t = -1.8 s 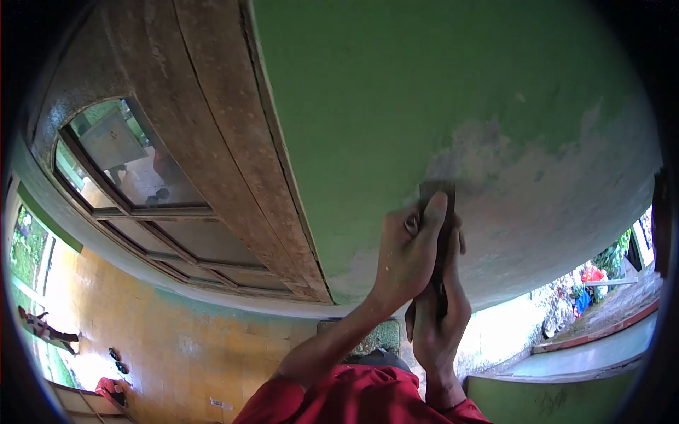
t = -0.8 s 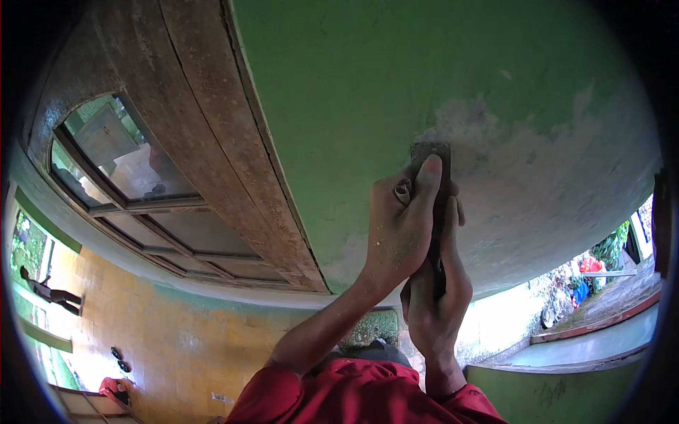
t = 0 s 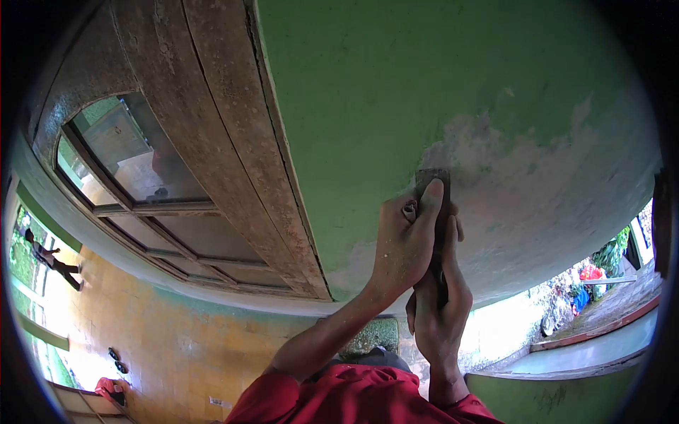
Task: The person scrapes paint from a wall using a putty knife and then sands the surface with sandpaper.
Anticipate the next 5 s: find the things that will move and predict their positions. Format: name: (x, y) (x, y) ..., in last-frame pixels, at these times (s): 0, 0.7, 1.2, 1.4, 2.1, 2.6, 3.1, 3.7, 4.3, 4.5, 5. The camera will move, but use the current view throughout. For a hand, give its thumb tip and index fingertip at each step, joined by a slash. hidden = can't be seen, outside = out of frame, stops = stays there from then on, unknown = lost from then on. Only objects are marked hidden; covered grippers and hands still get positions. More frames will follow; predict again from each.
metal putty knife: (440, 228) (442, 224) (442, 224) (446, 218) (446, 214) (449, 213) (453, 213) (448, 211) (448, 209) (446, 215) (454, 210)
rolled piece of sandpaper: (410, 212) (409, 207) (410, 208) (412, 199) (412, 194) (415, 193) (419, 196) (413, 193) (413, 191) (411, 199) (419, 192)
left hand: (438, 176)/(455, 214) (442, 174)/(454, 216) (440, 174)/(455, 212) (443, 171)/(458, 211) (445, 166)/(457, 210) (449, 158)/(465, 203) (454, 157)/(466, 200) (447, 168)/(461, 211) (449, 155)/(463, 196) (450, 157)/(462, 199) (454, 151)/(469, 195)
right hand: (434, 273)/(454, 218) (437, 270)/(453, 216) (427, 276)/(449, 223) (430, 275)/(452, 221) (430, 272)/(453, 216) (435, 267)/(456, 210) (446, 257)/(466, 198) (434, 273)/(456, 218) (435, 267)/(459, 210) (434, 267)/(460, 209) (442, 267)/(464, 206)

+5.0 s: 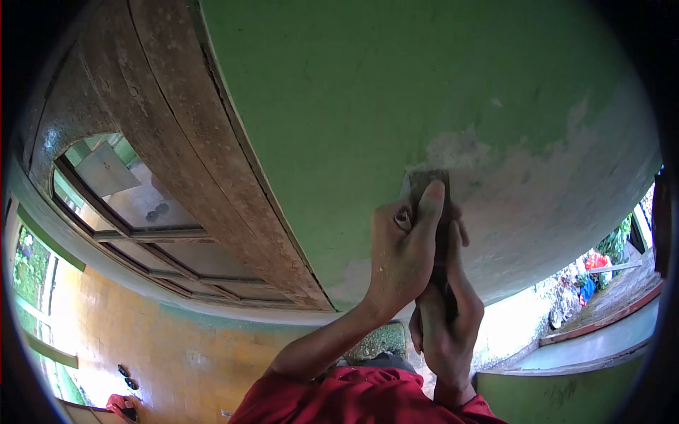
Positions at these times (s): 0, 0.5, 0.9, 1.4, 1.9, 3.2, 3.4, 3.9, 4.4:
metal putty knife: (441, 232) (447, 226) (442, 231) (433, 236) (429, 242) (424, 249) (420, 254) (423, 250) (424, 248)
rolled piece of sandpaper: (403, 217) (408, 211) (403, 219) (394, 223) (391, 229) (389, 234) (388, 242) (389, 238) (391, 236)
left hand: (438, 171)/(456, 216) (444, 167)/(464, 210) (435, 179)/(459, 218) (430, 181)/(454, 225) (426, 187)/(447, 231) (420, 204)/(435, 239) (419, 208)/(435, 242) (423, 199)/(437, 237) (423, 201)/(437, 238)
right hand: (432, 289)/(454, 225) (432, 288)/(452, 227) (430, 289)/(449, 233) (430, 281)/(452, 228) (419, 292)/(437, 242) (409, 296)/(430, 245) (406, 301)/(424, 254) (412, 296)/(430, 246) (414, 293)/(434, 243)

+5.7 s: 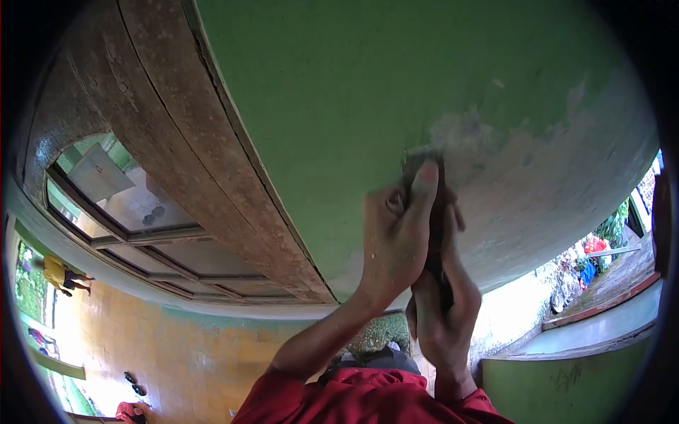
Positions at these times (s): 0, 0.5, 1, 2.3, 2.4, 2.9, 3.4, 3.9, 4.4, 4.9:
metal putty knife: (436, 215) (433, 221) (428, 329) (405, 268) (405, 269) (402, 269) (400, 267) (398, 267) (383, 269) (392, 271)
rolled piece of sandpaper: (396, 200) (394, 204) hidden (410, 286) (409, 286) (405, 285) (406, 282) (402, 281) (387, 285) (396, 291)
left hand: (430, 164)/(449, 209) (428, 168)/(446, 210) (317, 356)/(315, 357) (414, 268)/(380, 250) (413, 268)/(380, 253) (409, 268)/(373, 255) (408, 265)/(370, 253) (409, 267)/(375, 256) (393, 265)/(355, 257) (403, 275)/(368, 250)
right hand: (424, 280)/(444, 217) (423, 277)/(438, 215) (436, 340)/(436, 334) (438, 290)/(412, 272) (437, 290)/(411, 272) (434, 294)/(409, 277) (432, 289)/(406, 272) (428, 292)/(401, 271) (414, 292)/(391, 271) (422, 298)/(398, 274)

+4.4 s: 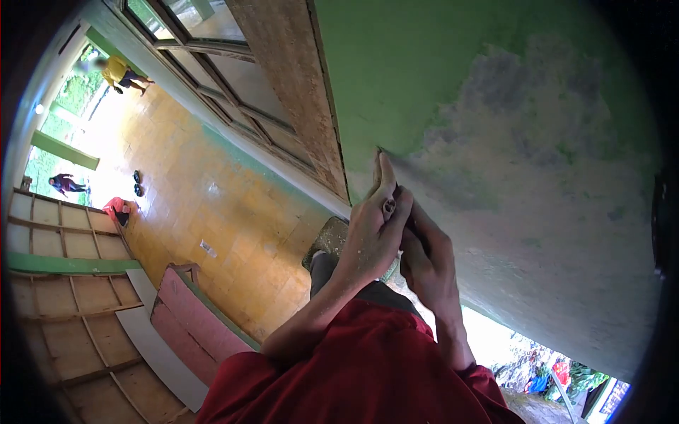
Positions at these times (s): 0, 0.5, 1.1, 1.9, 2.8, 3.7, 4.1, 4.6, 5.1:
metal putty knife: (397, 191) (404, 199) (410, 206) (411, 209) (416, 202) (401, 212) (426, 223) (407, 204) (412, 199)
rolled piece of sandpaper: (388, 208) (391, 220) (398, 227) (397, 227) (413, 227) (363, 213) (359, 200) (386, 183) (390, 180)
left hand: (408, 193)/(380, 158) (410, 211)/(396, 160) (415, 220)/(403, 168) (415, 218)/(399, 172) (429, 217)/(401, 166) (385, 203)/(380, 185) (388, 196)/(400, 191) (412, 175)/(420, 204) (416, 163)/(417, 200)
right hand: (408, 238)/(404, 200) (409, 250)/(408, 208) (416, 259)/(416, 212) (415, 257)/(414, 216) (423, 245)/(416, 200) (408, 234)/(402, 213) (410, 237)/(411, 224) (397, 210)/(406, 194) (396, 205)/(411, 187)

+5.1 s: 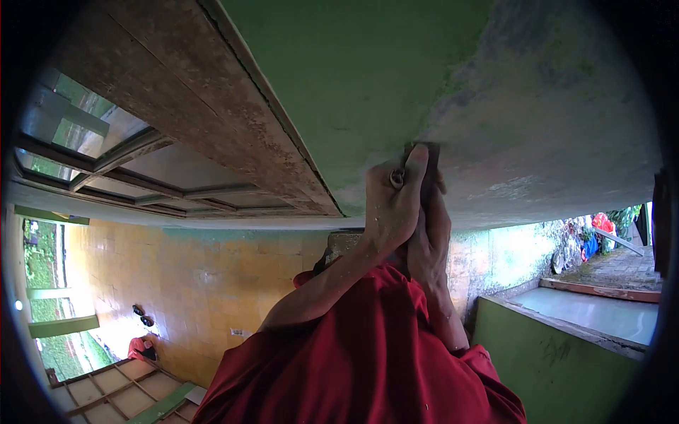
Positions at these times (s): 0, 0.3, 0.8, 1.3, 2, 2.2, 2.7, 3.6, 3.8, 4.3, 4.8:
metal putty knife: (428, 182) (436, 171) (435, 183) (431, 185) (429, 186) (433, 182) (431, 184) (435, 181) stops
rolled piece of sandpaper: (397, 178) (403, 164) (404, 176) (402, 180) (399, 179) (402, 175) (400, 177) (404, 175) (404, 175) (405, 173) (404, 179)
left hand: (416, 146)/(433, 180) (426, 147)/(434, 184) (429, 148)/(446, 181) (423, 148)/(439, 186) (424, 149)/(435, 185) (428, 146)/(438, 182) (426, 145)/(438, 185) (429, 146)/(440, 184) (431, 143)/(442, 181) (433, 143)/(442, 181) (428, 149)/(447, 180)
right hand: (416, 198)/(414, 170) (421, 198)/(418, 170) (425, 199)/(421, 176) (422, 206)/(423, 180) (417, 203)/(415, 178) (422, 199)/(420, 173) (417, 200)/(417, 175) (419, 205)/(417, 183) (422, 199)/(422, 174) stops

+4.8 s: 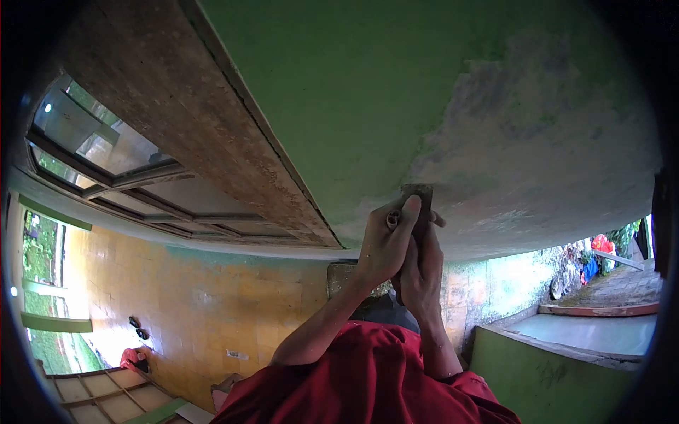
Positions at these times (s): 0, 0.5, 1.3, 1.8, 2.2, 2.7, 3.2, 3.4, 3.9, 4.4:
metal putty knife: (422, 219) (426, 218) (426, 216) (429, 216) (426, 221) (435, 214) (434, 212) (430, 217) (436, 208) (440, 206)
rolled piece of sandpaper: (393, 219) (398, 218) (397, 212) (400, 212) (399, 217) (406, 209) (404, 208) (400, 211) (401, 202) (406, 200)
left hand: (414, 194)/(431, 220) (420, 187)/(436, 215) (421, 184)/(433, 216) (422, 184)/(432, 215) (422, 192)/(432, 223) (427, 187)/(435, 219) (426, 187)/(435, 219) (422, 188)/(433, 219) (425, 183)/(436, 219) (431, 181)/(437, 213)
right hand: (410, 237)/(409, 218) (415, 234)/(409, 210) (412, 234)/(413, 210) (415, 233)/(415, 209) (414, 237)/(412, 219) (422, 232)/(415, 207) (420, 234)/(416, 205) (414, 232)/(415, 211) (417, 235)/(420, 211) (421, 226)/(417, 197)

